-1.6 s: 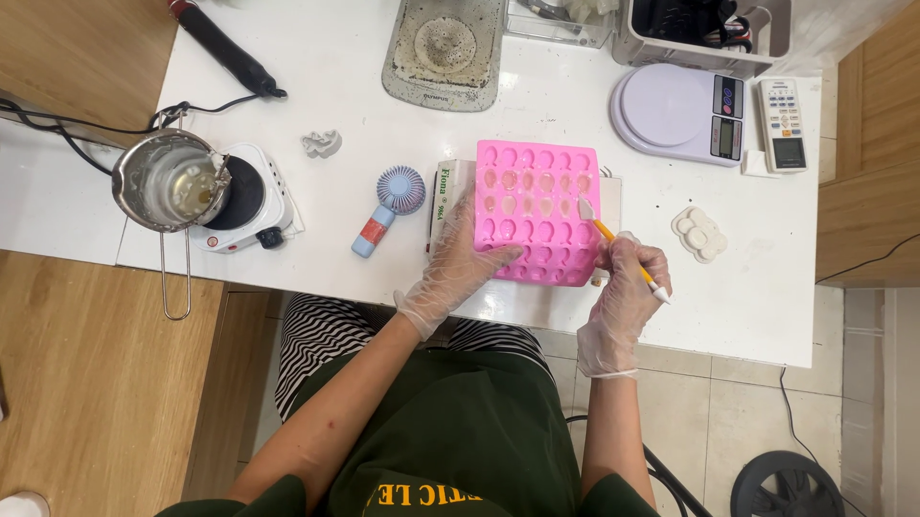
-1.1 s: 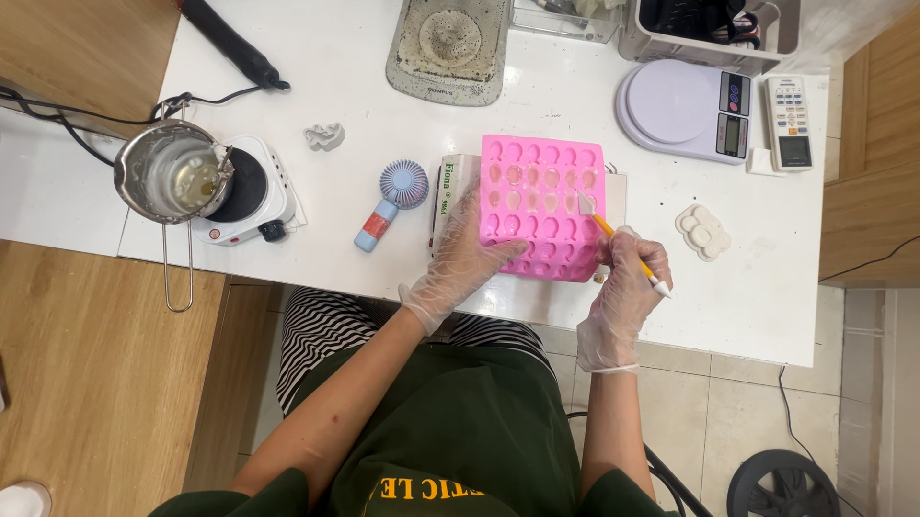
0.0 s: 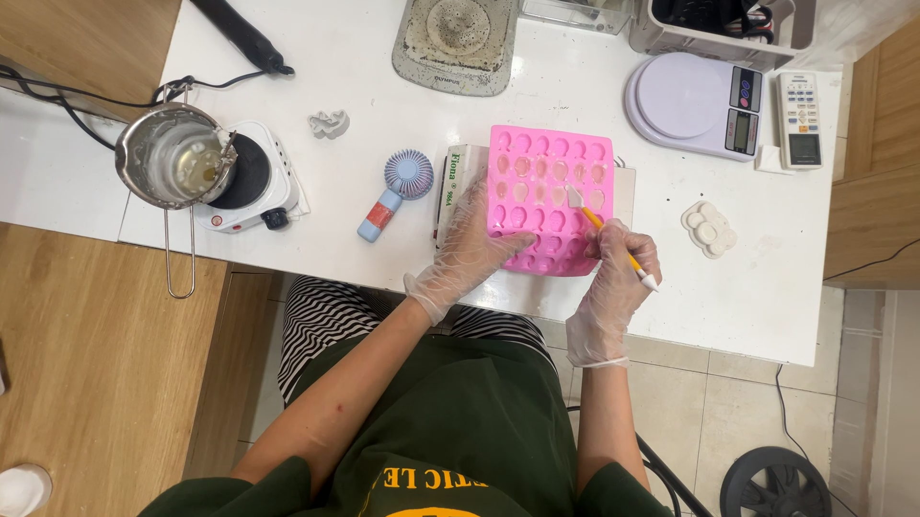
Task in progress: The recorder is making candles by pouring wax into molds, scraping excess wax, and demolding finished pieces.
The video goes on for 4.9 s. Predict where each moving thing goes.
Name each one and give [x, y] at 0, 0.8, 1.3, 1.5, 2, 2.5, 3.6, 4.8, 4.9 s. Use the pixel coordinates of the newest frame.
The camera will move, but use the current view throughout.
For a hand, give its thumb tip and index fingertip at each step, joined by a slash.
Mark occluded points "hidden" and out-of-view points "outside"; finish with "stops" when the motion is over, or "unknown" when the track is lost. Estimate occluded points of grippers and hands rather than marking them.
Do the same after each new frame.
yellow-handled scraper tool: [611, 237] [620, 227] [602, 229] [598, 228] [595, 231] [595, 231] [599, 238] [586, 225] [586, 225]
right hand: [610, 227]/[614, 244] [618, 217]/[621, 227] [601, 217]/[602, 230] [598, 215]/[599, 230] [596, 217]/[597, 232] [596, 218]/[597, 230] [598, 224]/[602, 240] [584, 214]/[588, 227] [584, 213]/[586, 227]

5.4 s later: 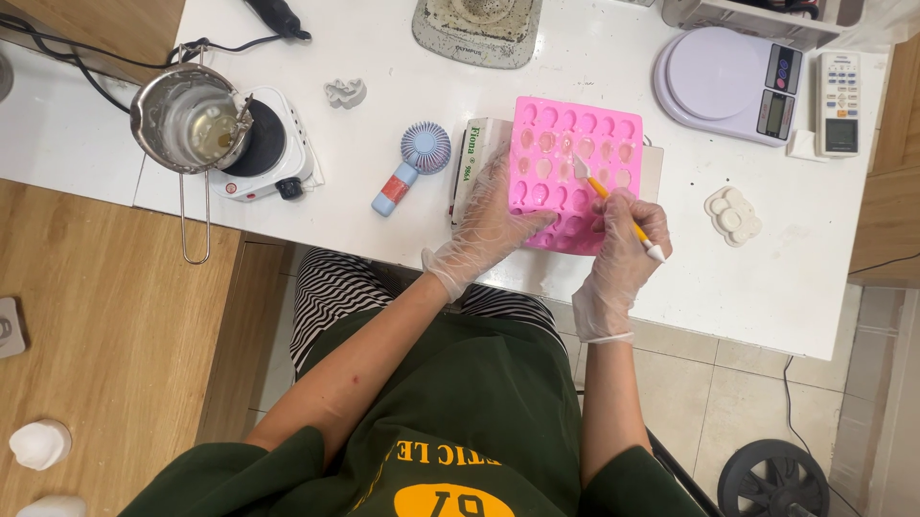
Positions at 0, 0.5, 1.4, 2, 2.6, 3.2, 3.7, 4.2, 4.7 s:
yellow-handled scraper tool: [618, 208] [642, 177] [651, 153] [660, 154] [674, 116] [666, 114] [669, 116] [671, 123] [668, 135]
right hand: [615, 196]/[618, 207] [638, 166]/[640, 174] [640, 142]/[644, 148] [651, 140]/[654, 144] [666, 106]/[656, 110] [648, 108]/[642, 112] [654, 106]/[647, 112] [654, 113]/[648, 119] [651, 123]/[645, 129]

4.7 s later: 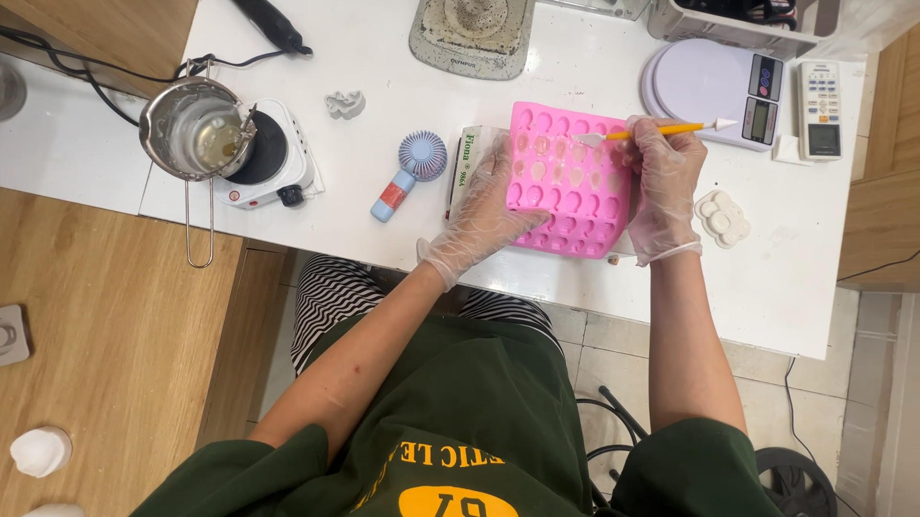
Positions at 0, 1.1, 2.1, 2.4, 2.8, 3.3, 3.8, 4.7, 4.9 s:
yellow-handled scraper tool: [654, 132] [645, 163] [604, 198] [597, 199] [590, 202] [614, 200] [594, 201] [586, 206] [583, 206]
right hand: [637, 121]/[632, 127] [631, 151]/[622, 153] [590, 175]/[597, 200] [584, 177]/[589, 202] [581, 178]/[584, 205] [605, 175]/[611, 205] [584, 178]/[588, 205] [575, 180]/[576, 206] [574, 179]/[576, 204]

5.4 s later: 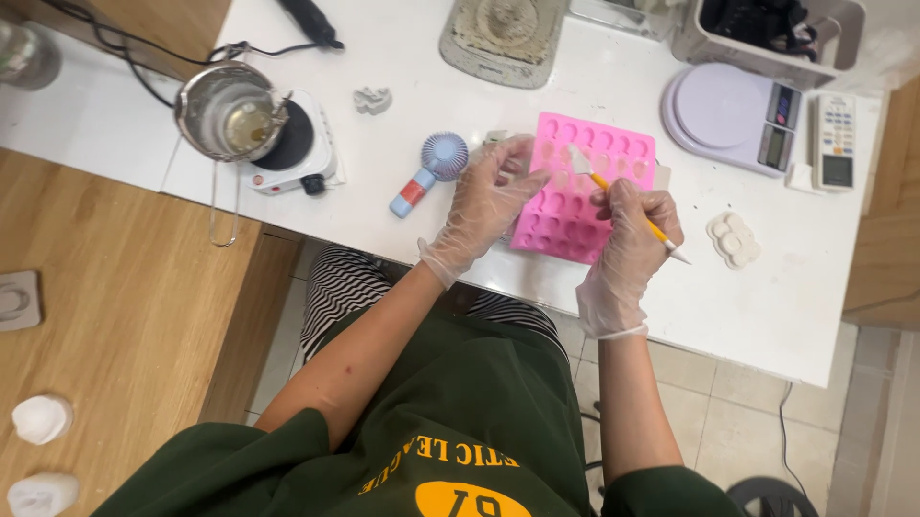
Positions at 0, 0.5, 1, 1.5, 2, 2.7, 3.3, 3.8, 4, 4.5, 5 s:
yellow-handled scraper tool: [627, 205] [406, 148] [469, 142] [569, 170] [607, 191] [736, 252] [671, 251] [660, 230] [665, 230] [625, 228] [622, 224]
left hand: [548, 180]/[526, 135] [338, 138]/[342, 125] [226, 95]/[227, 103] [205, 93]/[222, 108] [214, 108]/[230, 102] [240, 107]/[231, 71] [483, 235]/[480, 212] [489, 258]/[487, 235] [490, 260]/[487, 237] [493, 264]/[491, 243] [493, 266]/[491, 244]
right hand: [621, 182]/[623, 205] [380, 129]/[394, 149] [451, 121]/[464, 136] [557, 145]/[559, 161] [604, 168]/[606, 176] [733, 236]/[739, 233] [659, 237]/[671, 232] [638, 217]/[645, 195] [654, 218]/[675, 182] [615, 214]/[617, 219] [611, 212]/[613, 213]

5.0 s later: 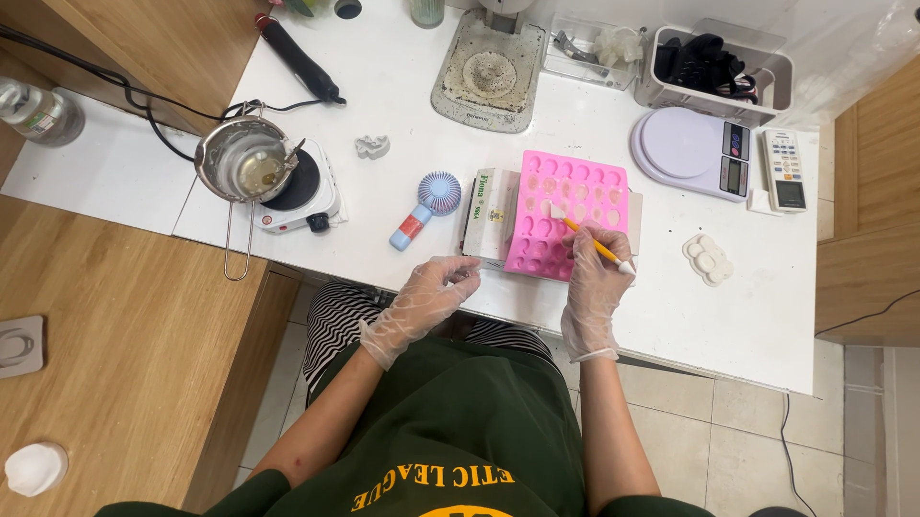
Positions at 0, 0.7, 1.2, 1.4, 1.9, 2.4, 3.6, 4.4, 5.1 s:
yellow-handled scraper tool: [592, 240] [590, 239] [588, 237] [587, 237] [590, 234] [524, 246] [583, 266] [675, 231] [666, 218]
left hand: [478, 281]/[476, 264] [477, 281]/[475, 264] [477, 282]/[477, 265] [478, 281]/[477, 266] [476, 271]/[476, 256] [447, 193]/[467, 189] [249, 125]/[236, 125] [494, 171]/[494, 149] [560, 186]/[562, 166]
right hand: [581, 229]/[584, 231] [581, 229]/[582, 231] [578, 229]/[579, 231] [576, 228]/[577, 230] [581, 226]/[585, 226] [515, 238]/[518, 237] [583, 257]/[586, 257] [666, 210]/[665, 217] [661, 202]/[659, 211]

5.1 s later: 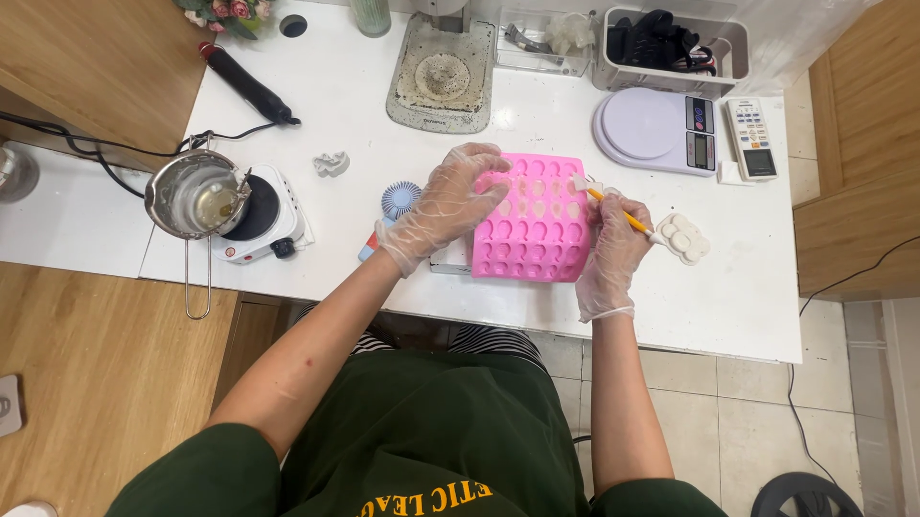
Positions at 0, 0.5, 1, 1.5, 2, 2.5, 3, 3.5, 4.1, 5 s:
yellow-handled scraper tool: [618, 211] [617, 210] [630, 205] [673, 192] [610, 180] [626, 172] [639, 163] [608, 214] [681, 287] [659, 284]
left hand: [504, 193]/[506, 172] [535, 174]/[540, 162] [567, 172]/[573, 157] [570, 140]/[569, 144] [367, 220]/[380, 225] [368, 247]/[384, 248] [376, 255]/[391, 258] [164, 188]/[138, 173] [496, 169]/[486, 162] [201, 175]/[192, 173]
right hand: [611, 195]/[610, 205] [606, 194]/[606, 202] [622, 187]/[622, 193] [665, 173]/[663, 179] [574, 187]/[581, 191] [593, 178]/[595, 176] [602, 160]/[602, 160] [589, 185]/[583, 190] [660, 256]/[654, 255] [644, 254]/[638, 253]

